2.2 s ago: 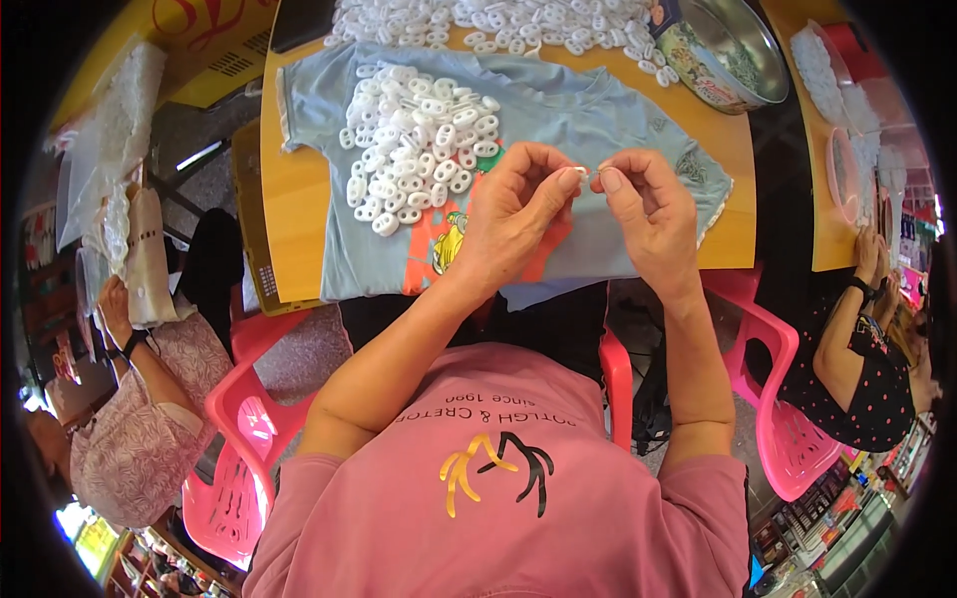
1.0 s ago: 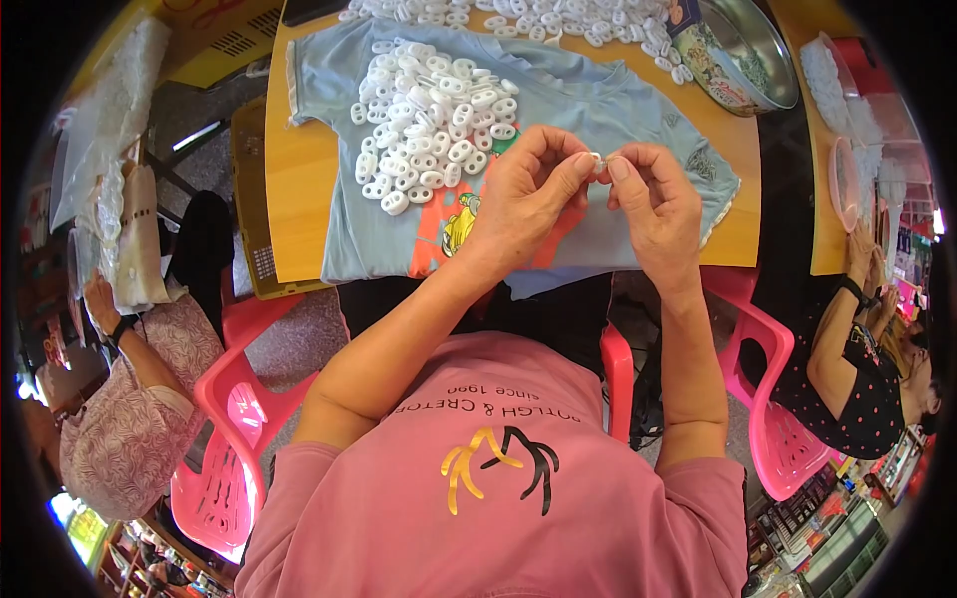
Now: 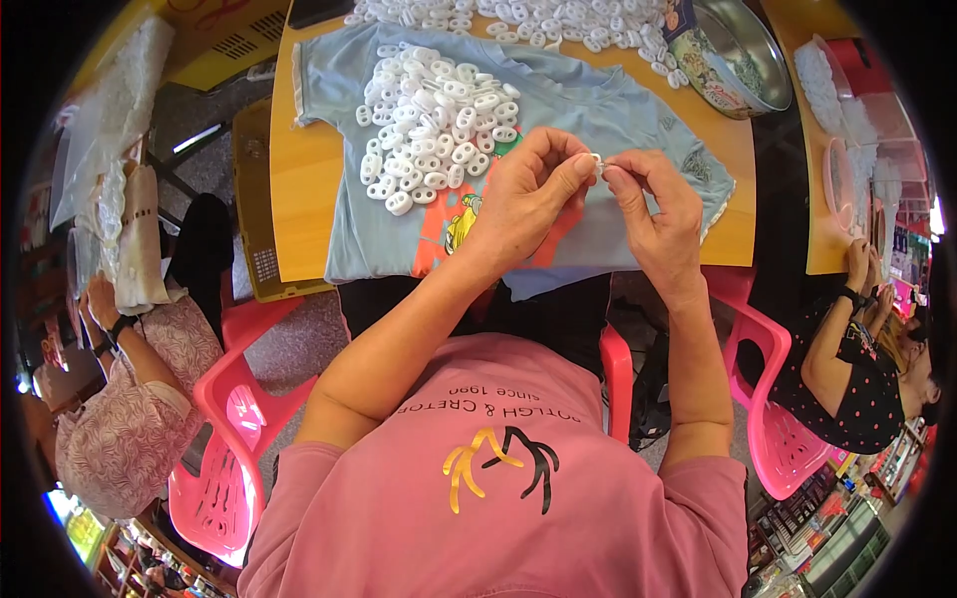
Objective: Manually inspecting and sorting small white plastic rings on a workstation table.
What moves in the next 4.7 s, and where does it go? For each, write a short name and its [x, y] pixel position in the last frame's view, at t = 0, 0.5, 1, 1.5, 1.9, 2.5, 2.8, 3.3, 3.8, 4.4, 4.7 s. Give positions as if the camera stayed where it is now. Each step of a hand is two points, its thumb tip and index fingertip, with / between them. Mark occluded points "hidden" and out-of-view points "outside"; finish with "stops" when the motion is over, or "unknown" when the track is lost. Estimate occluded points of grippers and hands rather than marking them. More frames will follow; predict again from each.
small white plastic insert: [597, 161] [595, 162] [593, 158] [588, 161] [585, 155] [587, 157] [588, 156] [595, 176] [605, 186] [596, 188] [580, 160]
left hand: [588, 155]/[586, 162] [591, 163]/[587, 171] [586, 158]/[584, 168] [582, 158]/[580, 172] [576, 151]/[578, 163] [576, 149]/[581, 163] [578, 149]/[582, 159] [590, 188]/[590, 175] [595, 197]/[591, 187] [590, 198]/[590, 194] [579, 171]/[575, 172]
right hand: [614, 172]/[618, 160] [613, 167]/[617, 164] [610, 168]/[612, 168] [607, 163]/[617, 161] [600, 156]/[605, 160] [606, 166]/[603, 155] [609, 170]/[603, 154] [612, 188]/[609, 168] [625, 190]/[630, 170] [616, 198]/[621, 192] [623, 121]/[620, 117]

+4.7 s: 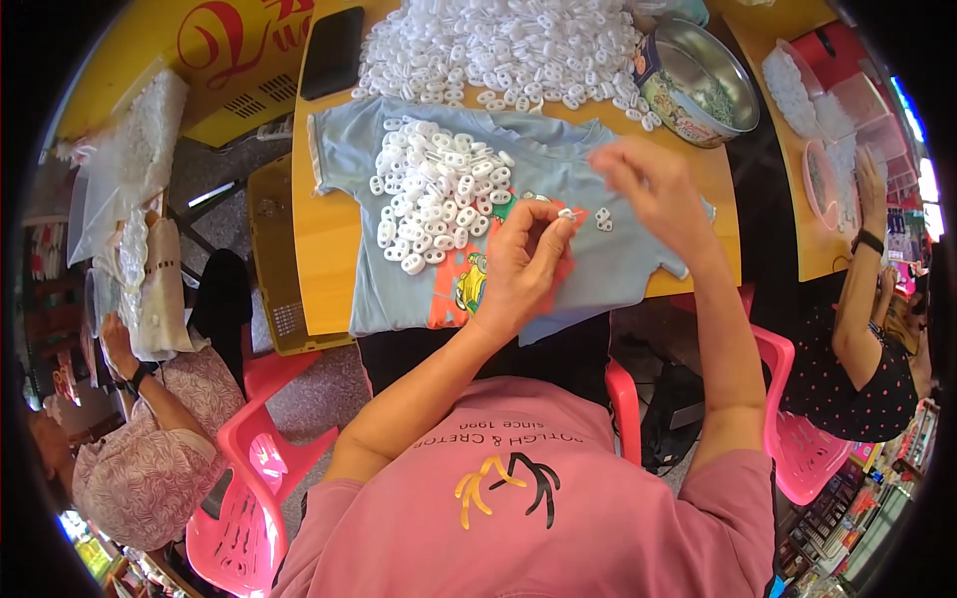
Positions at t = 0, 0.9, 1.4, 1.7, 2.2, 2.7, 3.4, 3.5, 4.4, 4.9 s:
white oval plastic ring: hidden [611, 157] [590, 206] [591, 205] [587, 207] [574, 210] [594, 220] [587, 227] [313, 184] [247, 241]
left hand: [567, 223]/[563, 225] [559, 215]/[558, 215] [568, 223]/[566, 222] [569, 224]/[566, 224] [567, 217]/[565, 224] [560, 217]/[564, 221] [575, 224]/[589, 207] [577, 235]/[601, 214] [319, 189]/[329, 166] [237, 239]/[250, 229]
right hand: [601, 172]/[599, 168] [614, 166]/[600, 148] [597, 212]/[584, 192] [600, 215]/[589, 188] [598, 216]/[588, 189] [585, 222]/[578, 197] [607, 226]/[603, 176] [604, 232]/[605, 170] [574, 209]/[563, 163] [653, 133]/[651, 123]

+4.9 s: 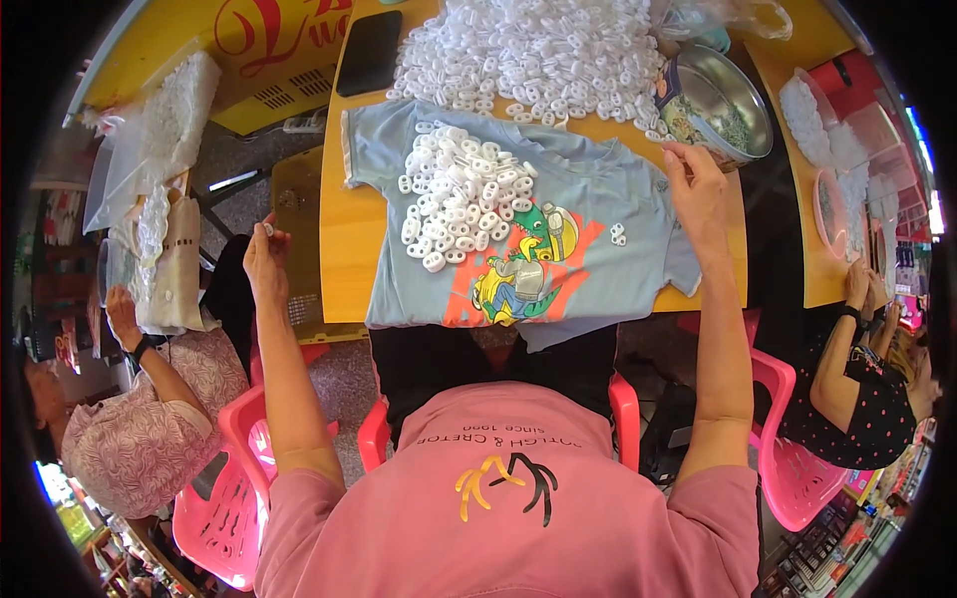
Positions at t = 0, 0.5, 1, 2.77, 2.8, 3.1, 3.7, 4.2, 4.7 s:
small white plastic insert: [616, 230] [616, 230] [615, 232] [596, 241] [597, 241] [598, 241] [595, 241] [593, 230] [596, 229]
white oval plastic ring: hidden [644, 131] [622, 135] stops
left hand: [258, 225]/[272, 218] [261, 215]/[251, 204] [525, 248]/[541, 234] [595, 238]/[591, 235] [596, 239]/[592, 236] [596, 238]/[597, 235] [593, 243]/[594, 242] [587, 231]/[589, 233] [590, 232]/[593, 233]
right hand: [669, 153]/[668, 144] [655, 143]/[657, 134] [628, 232]/[627, 223] [607, 252]/[609, 243] [606, 253]/[607, 245] [613, 249]/[608, 244] [663, 215]/[664, 207] [665, 211]/[666, 201] [676, 201]/[675, 191]

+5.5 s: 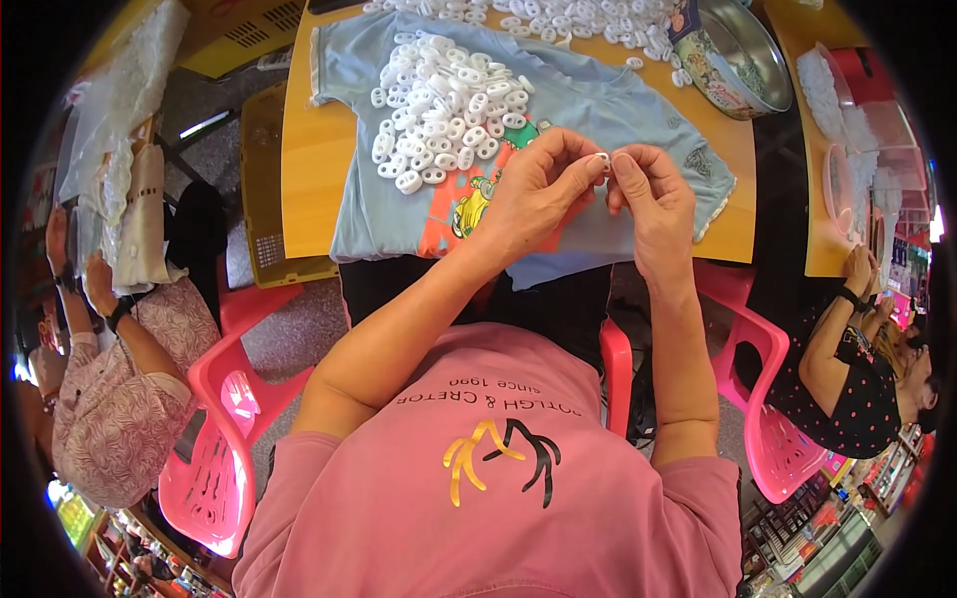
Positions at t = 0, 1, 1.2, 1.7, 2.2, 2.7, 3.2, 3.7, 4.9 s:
small white plastic insert: [604, 160] [599, 169] [599, 174] [593, 156] [595, 158] [587, 140] [590, 144] [590, 142] hidden
white oval plastic ring: [634, 63] [634, 63] [634, 63] [634, 63] [636, 66] [611, 142] [612, 142] [599, 139] [595, 168]
left hand: [600, 158]/[597, 161] [596, 166]/[589, 174] [592, 170]/[586, 177] [591, 157]/[586, 162] [589, 157]/[587, 161] [580, 141]/[583, 147] [587, 147]/[588, 151] [584, 144]/[585, 149] [590, 173]/[619, 166]
right hand: [622, 159]/[612, 157] [613, 171]/[623, 168] [607, 172]/[616, 173] [647, 110]/[640, 109] [639, 70]/[638, 58] [628, 143]/[619, 130] [628, 150]/[622, 134] [612, 153]/[613, 136] [619, 182]/[629, 126]

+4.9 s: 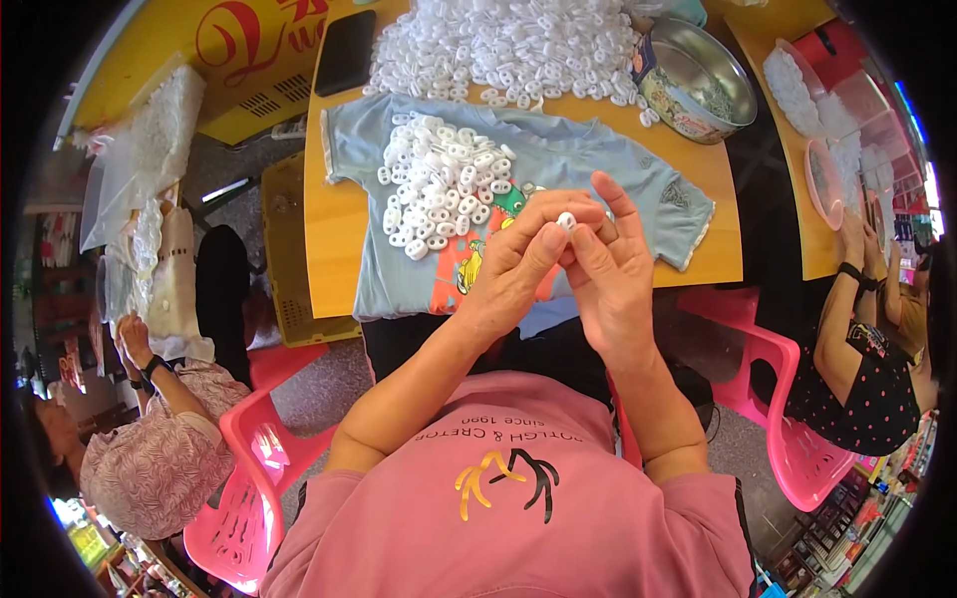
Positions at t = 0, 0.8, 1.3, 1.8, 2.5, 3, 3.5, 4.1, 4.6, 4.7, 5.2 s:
small white plastic insert: hidden hidden [602, 213] [594, 215] [580, 218] [586, 224] stops
white oval plastic ring: [565, 221] [373, 184] hidden hidden hidden hidden hidden hidden hidden hidden hidden
left hand: [560, 226]/[589, 215] [377, 191]/[393, 162] [265, 222]/[237, 210] [561, 241]/[567, 219] [579, 230]/[578, 219] [583, 225]/[579, 227] stops
right hand: [588, 230]/[596, 177] [568, 216]/[567, 174] [611, 219]/[613, 207] [608, 212]/[607, 197] [590, 225]/[588, 211] [656, 186]/[656, 175] [652, 168]/[647, 158] [661, 158]/[661, 150] [654, 172]/[657, 165] stops

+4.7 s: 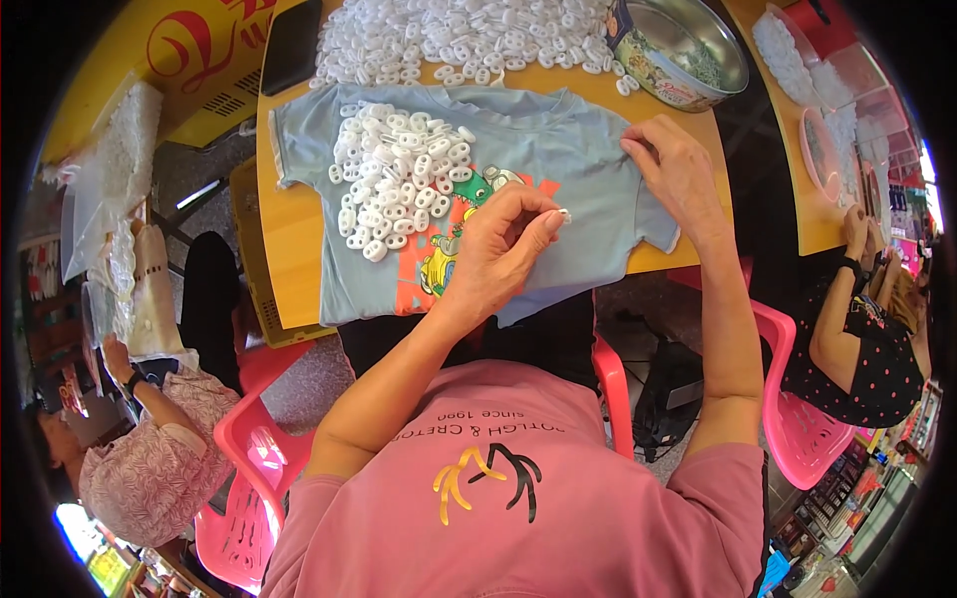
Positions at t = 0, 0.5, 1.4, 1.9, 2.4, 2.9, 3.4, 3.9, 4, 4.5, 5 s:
right hand: [633, 144]/[637, 137] [634, 137]/[638, 130] [653, 123]/[655, 115] [646, 136]/[645, 123] [642, 129]/[645, 121] [641, 155]/[641, 147] [640, 153]/[641, 144] [635, 150]/[642, 143] [635, 150]/[641, 141] [618, 146]/[628, 141] [613, 145]/[624, 138]

